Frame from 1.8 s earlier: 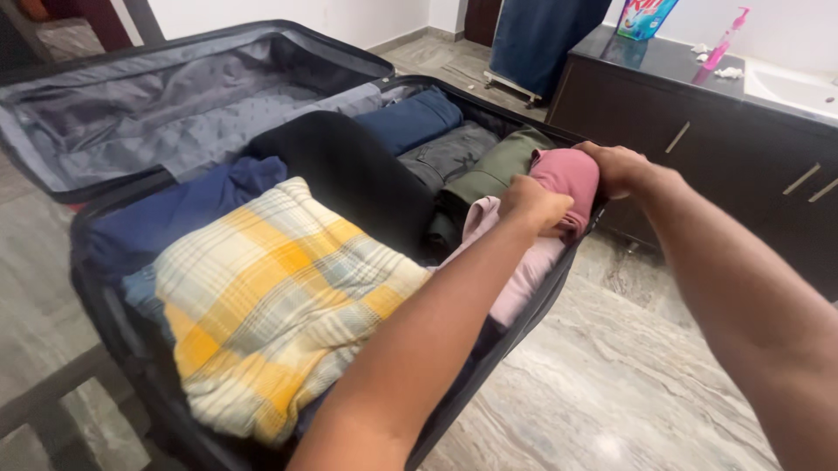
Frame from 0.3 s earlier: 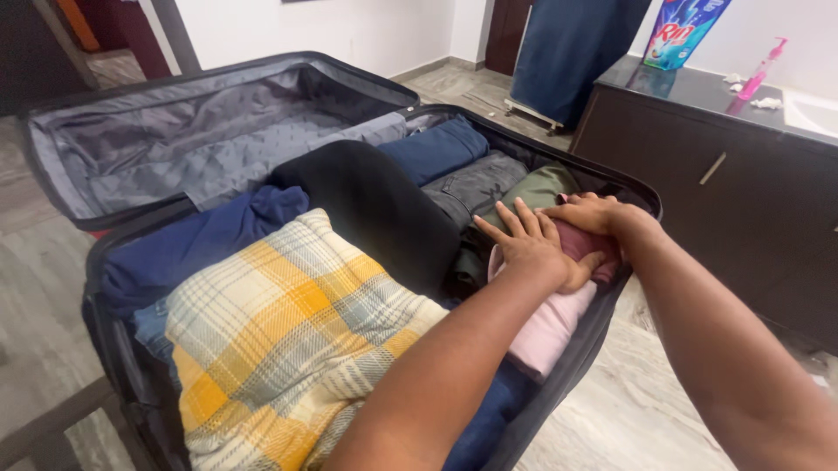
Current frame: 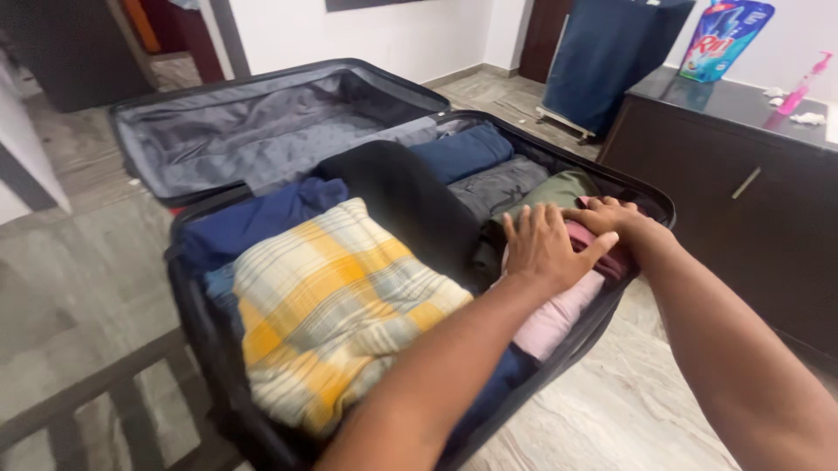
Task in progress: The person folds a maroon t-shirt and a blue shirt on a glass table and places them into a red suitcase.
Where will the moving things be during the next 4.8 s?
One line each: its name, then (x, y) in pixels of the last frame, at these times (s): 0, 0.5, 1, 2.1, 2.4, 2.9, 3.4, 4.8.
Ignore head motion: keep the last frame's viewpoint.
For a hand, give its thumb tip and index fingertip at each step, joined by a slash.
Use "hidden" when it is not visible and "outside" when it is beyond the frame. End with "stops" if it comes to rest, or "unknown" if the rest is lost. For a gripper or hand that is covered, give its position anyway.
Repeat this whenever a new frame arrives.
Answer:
maroon t-shirt: (596, 246) (596, 273) stops
left hand: (614, 243)/(551, 198) (387, 282)/(329, 210) (373, 309)/(324, 233) (98, 409)/(32, 364) outside outside outside outside
right hand: (573, 226)/(561, 214) (504, 189)/(541, 157) (335, 223)/(365, 185) (131, 304)/(137, 221) outside/(26, 415) outside/(103, 419) outside/(109, 436) (182, 380)/(191, 378)

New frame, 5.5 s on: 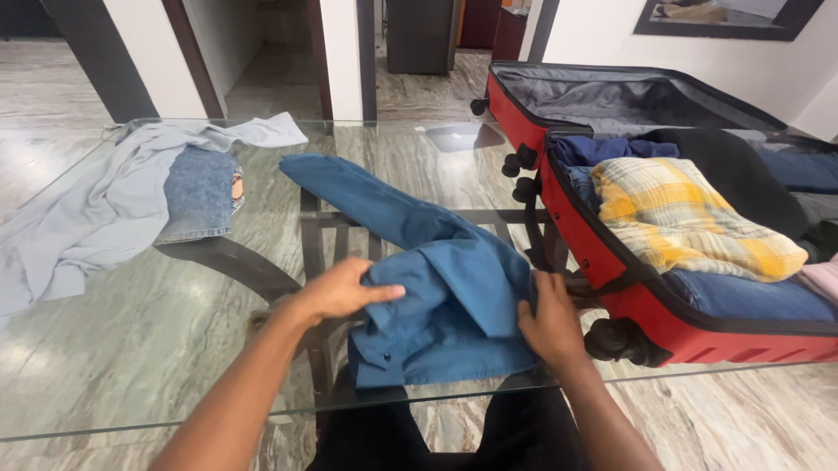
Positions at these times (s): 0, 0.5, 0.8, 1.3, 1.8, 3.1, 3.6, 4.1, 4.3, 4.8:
teal-blue button-up shirt: (445, 294) (444, 290) (446, 277) (501, 242) (470, 135) (439, 213) hidden (578, 37) (523, 58) (430, 153)
left hand: (403, 296)/(391, 286) (464, 327)/(464, 247) (430, 256)/(426, 222) (485, 293)/(451, 196) (385, 136)/(388, 59) (426, 130)/(424, 117) outside outside outside outside
right hand: (523, 303)/(534, 273) (483, 278)/(482, 249) (508, 253)/(493, 263) (592, 177)/(571, 187) outside (492, 112)/(476, 135) outside outside outside outside

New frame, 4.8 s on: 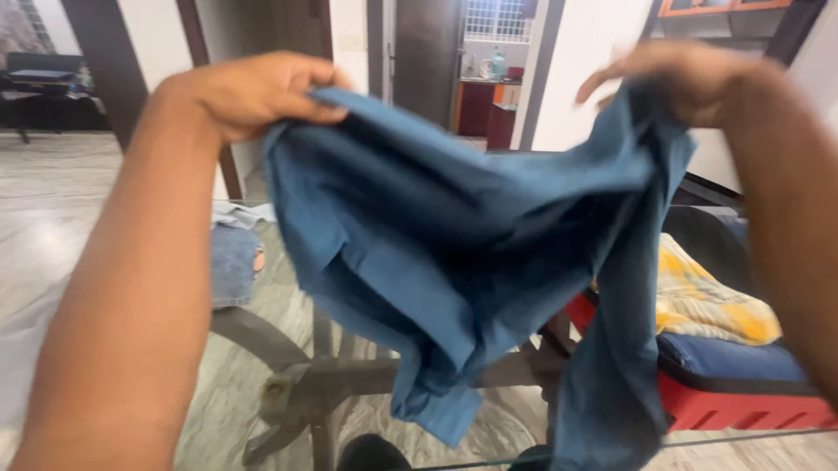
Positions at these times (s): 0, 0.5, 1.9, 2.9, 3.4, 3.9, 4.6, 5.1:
teal-blue button-up shirt: (465, 249) (464, 245) (446, 322) (428, 328) (419, 315) (416, 298) (426, 305) (422, 327)
left hand: (347, 119)/(361, 116) (337, 138)/(296, 112) (359, 341)/(327, 308) (402, 289)/(370, 267) (394, 275)/(361, 257) (396, 258)/(364, 244) (444, 290)/(422, 282) (435, 326)/(413, 301)
right hand: (613, 76)/(586, 95) (524, 129)/(551, 105) (474, 413)/(467, 372) (463, 300)/(485, 279) (447, 275)/(466, 256) (448, 256)/(463, 242) (440, 312)/(457, 296) (526, 318)/(544, 310)

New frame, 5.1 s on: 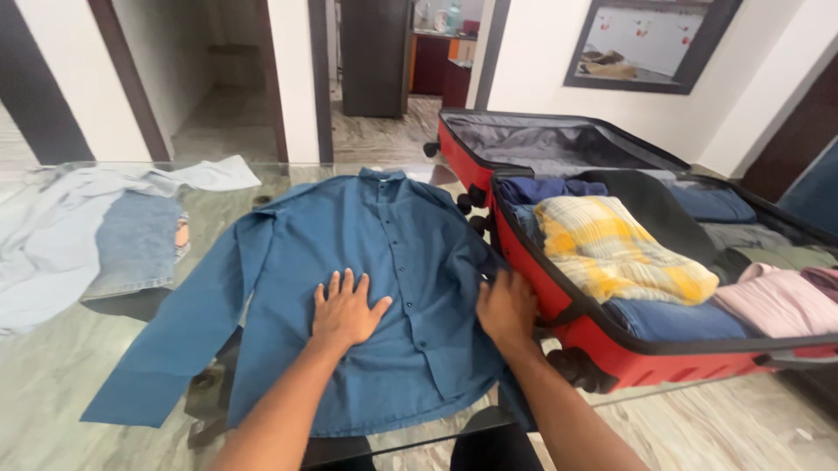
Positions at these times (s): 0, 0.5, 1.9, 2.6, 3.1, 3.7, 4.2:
teal-blue button-up shirt: (373, 301) (373, 304) (369, 300) (379, 320) (382, 324) (369, 305) (392, 300)
left hand: (387, 299)/(362, 273) (388, 301)/(361, 277) (513, 341)/(483, 294) (437, 233)/(465, 263) (346, 273)/(338, 268) (236, 253)/(202, 260) (202, 242)/(176, 229)
right hand: (481, 285)/(499, 276) (484, 284)/(504, 289) (510, 218)/(506, 204) (452, 120)/(446, 95) (360, 345)/(361, 300) (381, 296)/(391, 282) (434, 280)/(438, 274)

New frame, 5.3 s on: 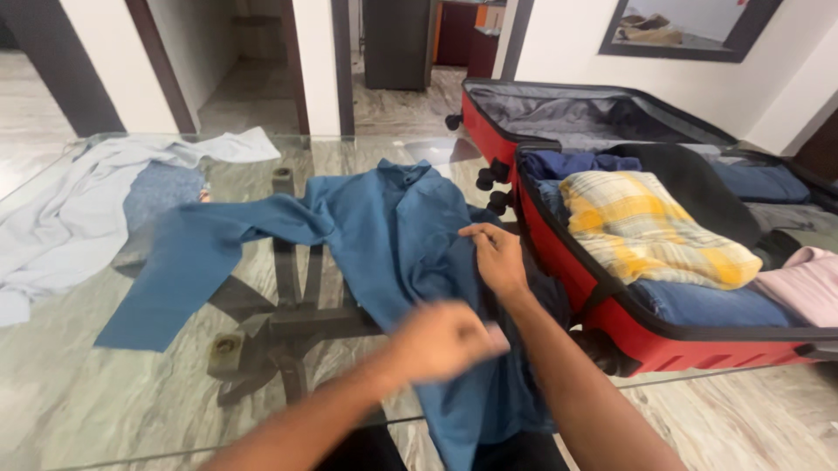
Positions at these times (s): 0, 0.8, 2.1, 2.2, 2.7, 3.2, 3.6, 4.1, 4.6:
teal-blue button-up shirt: (426, 281) (431, 289) (429, 284) (426, 285) (422, 285) (433, 287) (436, 275) (417, 277) (392, 265)
left hand: (503, 345)/(477, 346) (85, 232)/(30, 237) (182, 246)/(171, 239) (166, 268)/(144, 252) (12, 323)/outside (400, 247)/(385, 257) (477, 295)/(468, 281) (133, 255)/(151, 239) (65, 243)/(58, 230)
right hand: (475, 236)/(464, 235) (448, 268)/(454, 254) (466, 251)/(474, 247) (466, 250)/(473, 247) (460, 250)/(470, 246) (462, 267)/(476, 235) (508, 326)/(534, 283) (417, 254)/(420, 237) (383, 217)/(377, 184)

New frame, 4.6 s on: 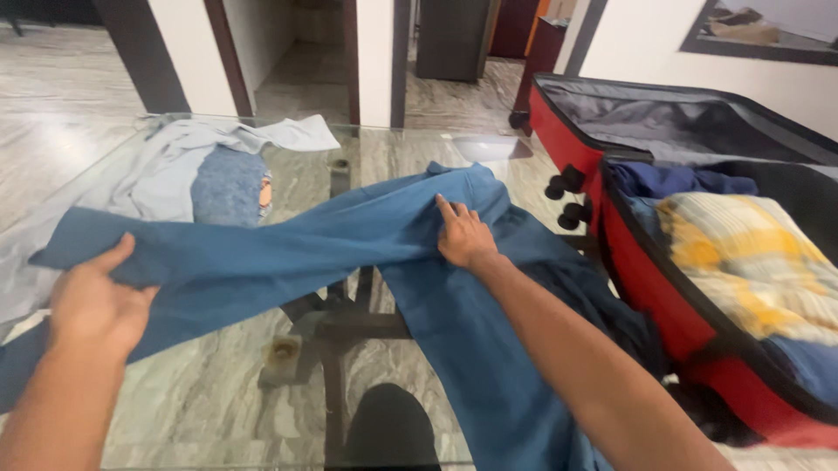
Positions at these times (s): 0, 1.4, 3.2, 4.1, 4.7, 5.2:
teal-blue button-up shirt: (452, 288) (452, 281) (429, 295) (484, 275) (484, 271) (476, 257)
left hand: (127, 242)/(120, 227) (210, 274)/(187, 251) (359, 202)/(338, 197) (431, 204)/(408, 183) (453, 195)/(438, 169) (448, 178)/(441, 167)
right hand: (442, 231)/(438, 195) (456, 230)/(469, 204) unknown

